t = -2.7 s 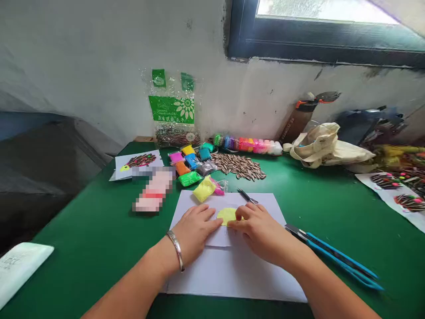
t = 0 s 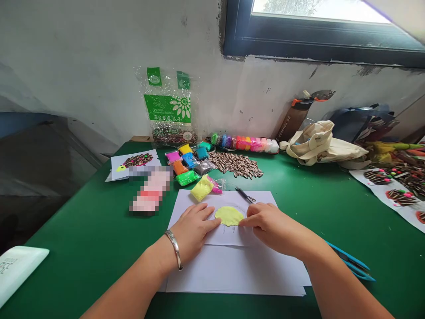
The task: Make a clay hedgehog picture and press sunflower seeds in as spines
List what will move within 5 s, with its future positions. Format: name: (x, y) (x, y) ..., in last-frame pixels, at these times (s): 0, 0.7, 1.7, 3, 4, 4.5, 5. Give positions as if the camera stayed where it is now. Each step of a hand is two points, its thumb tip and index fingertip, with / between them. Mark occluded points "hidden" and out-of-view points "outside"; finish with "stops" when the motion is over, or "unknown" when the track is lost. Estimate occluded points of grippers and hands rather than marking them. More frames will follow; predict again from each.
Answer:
left hand: (206, 228)/(222, 222) (207, 227)/(222, 222) (211, 225)/(219, 224) (205, 222)/(211, 225) stops
right hand: (257, 225)/(241, 232) (245, 219)/(238, 225) (229, 221)/(231, 219) (219, 224)/(215, 219) (217, 226)/(215, 219) (218, 224)/(218, 218) (225, 219)/(222, 212)

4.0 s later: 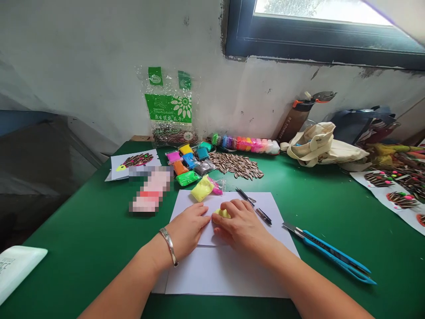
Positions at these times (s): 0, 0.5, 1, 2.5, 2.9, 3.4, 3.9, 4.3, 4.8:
right hand: (218, 227)/(215, 220) (219, 225)/(218, 219) (225, 220)/(222, 213) (228, 221)/(229, 218) (231, 219)/(228, 215) (229, 220)/(227, 216) (237, 219)/(231, 212) (237, 221)/(233, 216) (234, 224)/(231, 217)

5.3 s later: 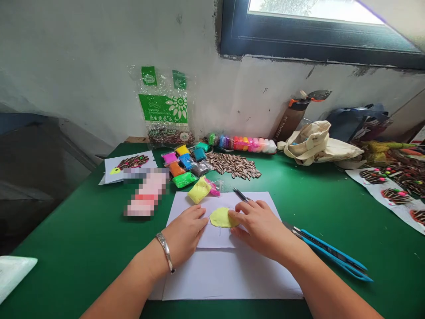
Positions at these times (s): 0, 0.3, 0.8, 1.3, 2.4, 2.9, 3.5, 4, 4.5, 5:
right hand: (234, 228)/(231, 220) (233, 227)/(230, 219) (231, 228)/(228, 219) (235, 228)/(233, 222) (234, 230)/(232, 220) (233, 228)/(234, 221) (235, 237)/(230, 216) (232, 231)/(231, 216) stops

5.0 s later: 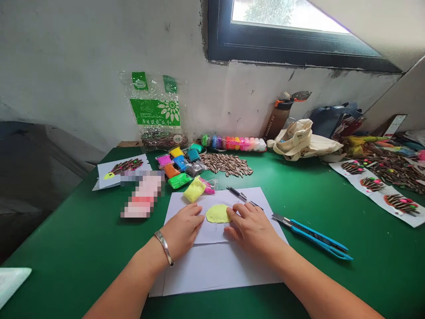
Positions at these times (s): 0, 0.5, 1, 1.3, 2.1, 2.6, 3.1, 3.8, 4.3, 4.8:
right hand: (229, 228)/(227, 214) (231, 225)/(229, 214) (237, 223)/(231, 213) (235, 224)/(231, 220) (239, 223)/(235, 225) (239, 228)/(232, 225) (238, 230)/(230, 227) (228, 238)/(220, 226) (224, 239)/(216, 226) (221, 236)/(215, 228)

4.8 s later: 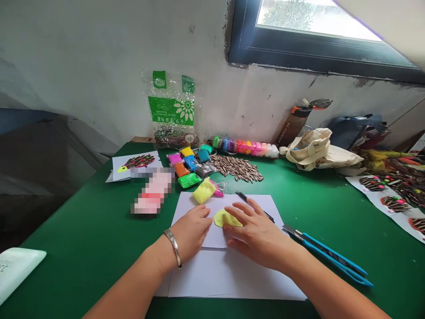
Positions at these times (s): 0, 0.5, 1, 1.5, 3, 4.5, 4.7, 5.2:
right hand: (230, 241)/(224, 232) (231, 242)/(222, 229) (231, 240)/(221, 224) (231, 244)/(221, 227) (243, 237)/(234, 232) (242, 231)/(235, 214) (237, 234)/(231, 214) (232, 232)/(228, 210)

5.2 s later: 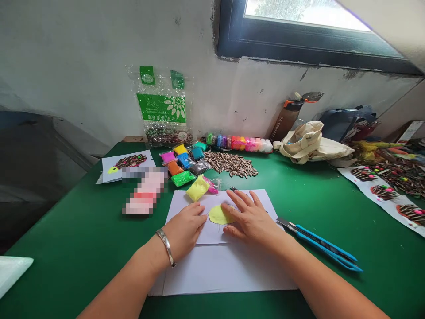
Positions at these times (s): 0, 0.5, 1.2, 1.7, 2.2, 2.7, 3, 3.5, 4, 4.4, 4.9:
right hand: (226, 228)/(222, 207) (229, 225)/(226, 208) (238, 222)/(235, 212) (238, 226)/(232, 213) (241, 222)/(235, 211) (241, 225)/(236, 219) (244, 220)/(238, 210) (242, 225)/(237, 220) (242, 228)/(236, 219) (242, 225)/(235, 212) (244, 224)/(237, 212)

